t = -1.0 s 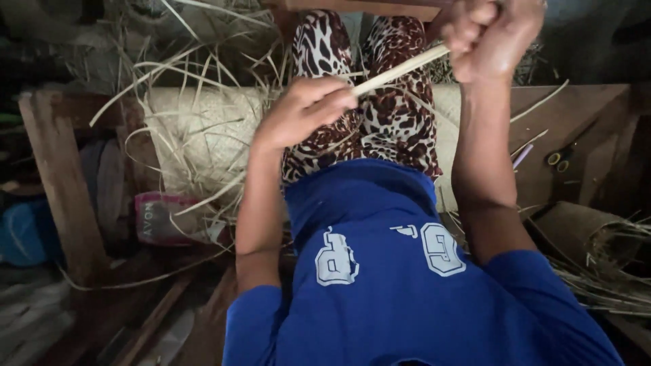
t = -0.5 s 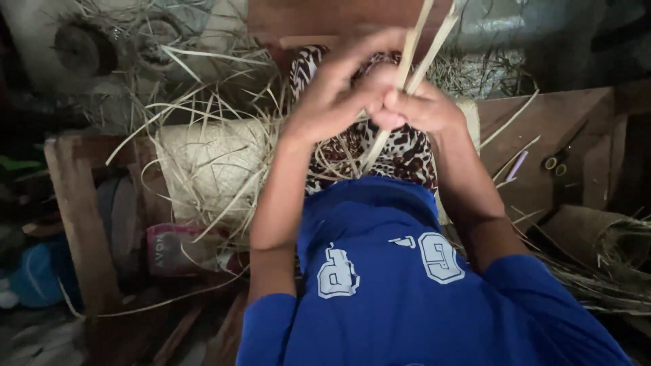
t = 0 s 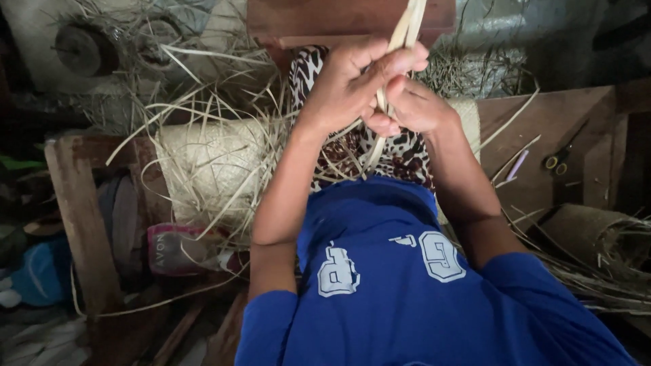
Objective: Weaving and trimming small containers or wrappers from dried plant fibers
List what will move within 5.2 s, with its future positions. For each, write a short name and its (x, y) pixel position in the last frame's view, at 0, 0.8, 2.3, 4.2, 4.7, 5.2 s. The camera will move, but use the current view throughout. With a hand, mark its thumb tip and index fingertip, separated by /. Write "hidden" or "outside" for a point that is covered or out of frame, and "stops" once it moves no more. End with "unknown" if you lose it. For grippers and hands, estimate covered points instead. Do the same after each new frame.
bunch of dried plant fiber strips: (393, 69) (463, 112) (466, 115) hidden hidden (327, 166)
left hand: (407, 61)/(424, 50) (339, 95)/(337, 101) (289, 103)/(295, 94) (254, 120)/(248, 108) (269, 111)/(265, 105) (108, 141)/(101, 141)
right hand: (401, 76)/(381, 114) (464, 105)/(453, 145) (610, 78)/(595, 81) unknown

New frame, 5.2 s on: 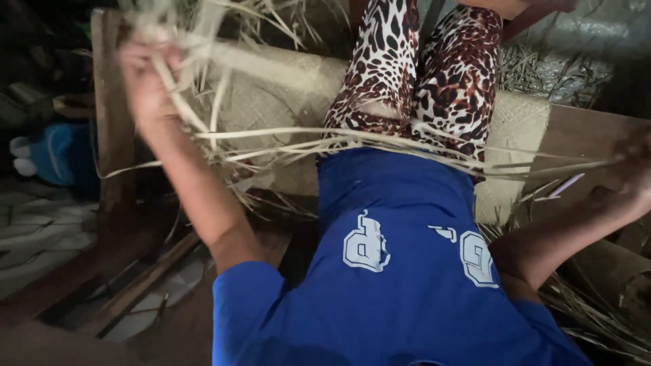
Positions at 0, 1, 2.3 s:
bunch of dried plant fiber strips: (387, 143) (470, 106) (549, 122)
left hand: (166, 47)/(158, 46) (404, 141)/(410, 140) (442, 140)/(474, 75)
right hand: outside (503, 86)/(508, 93) (578, 104)/(575, 95)

